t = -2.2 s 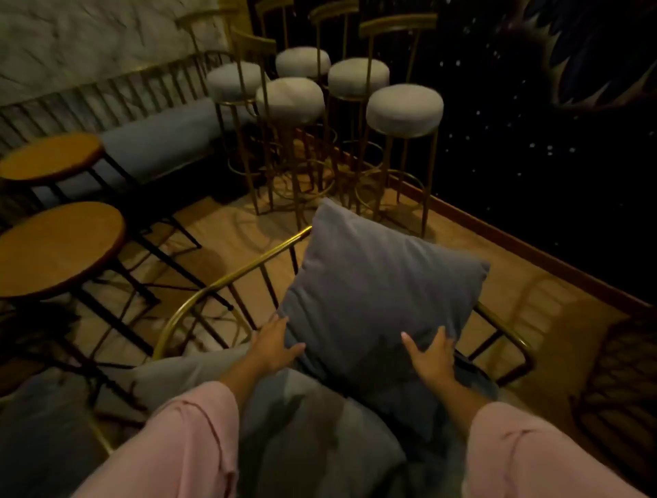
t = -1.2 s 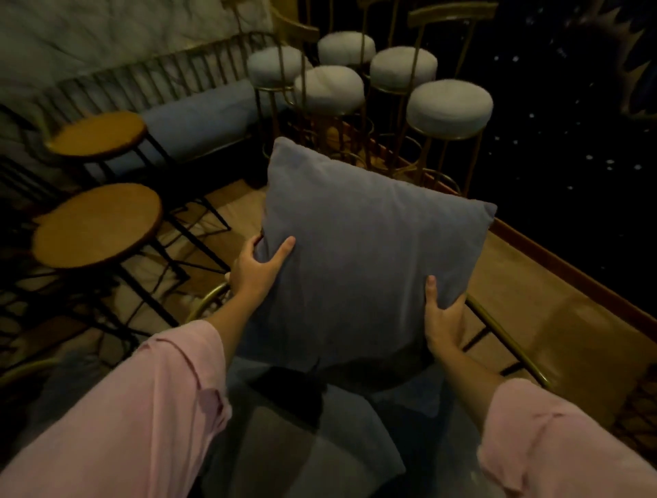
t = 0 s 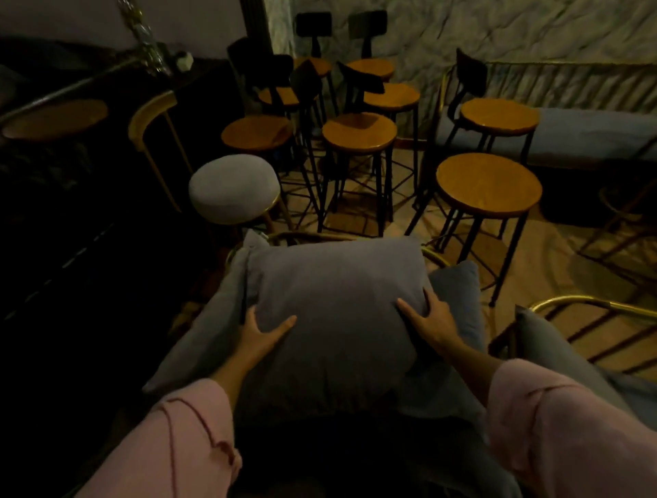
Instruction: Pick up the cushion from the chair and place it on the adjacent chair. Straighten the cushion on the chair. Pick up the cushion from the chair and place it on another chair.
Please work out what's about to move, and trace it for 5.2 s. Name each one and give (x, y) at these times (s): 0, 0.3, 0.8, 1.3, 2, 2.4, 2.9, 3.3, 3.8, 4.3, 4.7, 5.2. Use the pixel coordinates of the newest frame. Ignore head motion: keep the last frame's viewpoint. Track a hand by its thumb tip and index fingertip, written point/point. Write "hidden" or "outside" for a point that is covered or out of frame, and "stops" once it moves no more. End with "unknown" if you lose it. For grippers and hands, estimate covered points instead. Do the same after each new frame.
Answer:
dark blue-gray cushion: (334, 323) (340, 322) (312, 303) (312, 303) (312, 303) (312, 303) (312, 303) (312, 303) (312, 303) (335, 328) (357, 316) (585, 311)
light gray cushion: (565, 359) (565, 359) (565, 359) outside (582, 458) outside outside (550, 491) stops
left hand: (298, 313)/(256, 305) (318, 290)/(282, 278) (577, 406)/(546, 366) (603, 444)/(550, 396) (607, 438)/(560, 403) outside/(597, 469) outside (580, 485)/(551, 452) (314, 408)/(278, 386) (272, 306)/(238, 320) (287, 288)/(276, 308) (600, 264)/(544, 263)
right hand: (396, 296)/(421, 279) (428, 310)/(444, 300) outside outside outside outside outside outside (448, 360)/(455, 330) (400, 279)/(416, 288) (460, 280)/(469, 271) outside

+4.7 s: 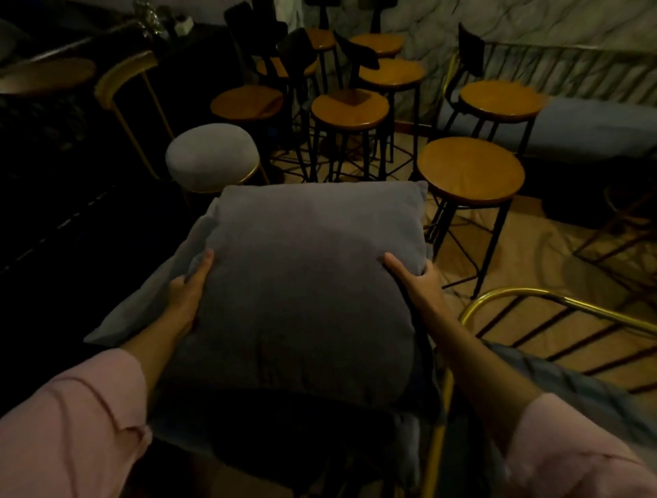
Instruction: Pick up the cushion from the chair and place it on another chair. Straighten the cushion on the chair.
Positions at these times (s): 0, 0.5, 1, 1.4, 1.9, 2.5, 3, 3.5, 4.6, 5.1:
dark blue-gray cushion: (310, 293) (528, 303) (639, 330) (586, 354) (599, 357) stops
dark blue-gray cushion: (406, 442) (406, 442) (406, 442) (406, 442) (406, 442) (349, 372) (365, 360) (364, 357) (562, 481) (530, 461)
left hand: (210, 251)/(210, 272) (499, 243)/(464, 243) outside/(589, 270) (593, 301)/(540, 298) (451, 367)/(426, 348) (283, 394)/(270, 388) (296, 340)/(292, 350) (297, 319)/(300, 344) (538, 477)/outside outside/(505, 463)
right hand: (381, 255)/(402, 250) outside outside outside (598, 405)/(587, 408) (397, 362)/(411, 346) (370, 331)/(422, 323) (377, 333)/(426, 322) outside outside

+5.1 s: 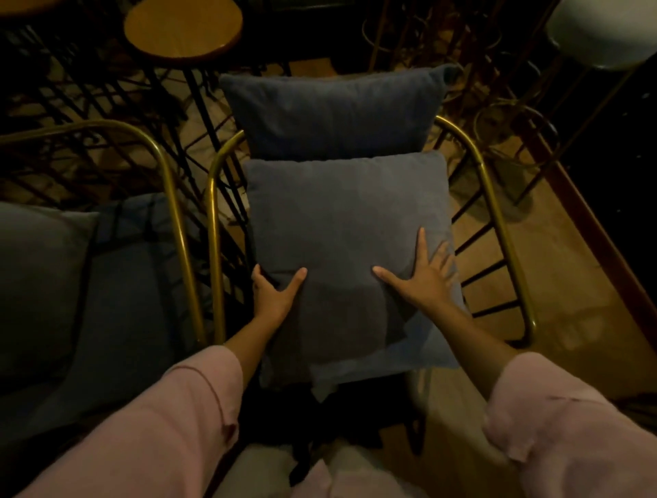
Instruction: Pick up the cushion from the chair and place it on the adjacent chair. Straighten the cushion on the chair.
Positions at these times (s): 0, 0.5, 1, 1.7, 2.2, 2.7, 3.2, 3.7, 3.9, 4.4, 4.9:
dark blue-gray cushion: (351, 265) (383, 229) (383, 229) (383, 229) (383, 229) (383, 229) (383, 229) (376, 267) (369, 265) (288, 251) (145, 206)
light gray cushion: (39, 287) (39, 287) (39, 287) outside (11, 289) (71, 323) (70, 311) stops
left hand: (305, 269)/(259, 262) (109, 303)/(66, 296) outside outside outside outside (97, 296)/(80, 283) (283, 235)/(255, 237) (286, 226)/(259, 233) (131, 193)/(127, 205) outside
right hand: (375, 267)/(424, 230) (213, 258)/(229, 217) (38, 296)/(82, 251) (9, 267)/(59, 293) (19, 262)/(90, 267) (69, 300)/(143, 290) (171, 269)/(199, 247) (414, 230)/(434, 235) (427, 236)/(447, 244) (331, 192)/(338, 206) (27, 94)/(99, 112)

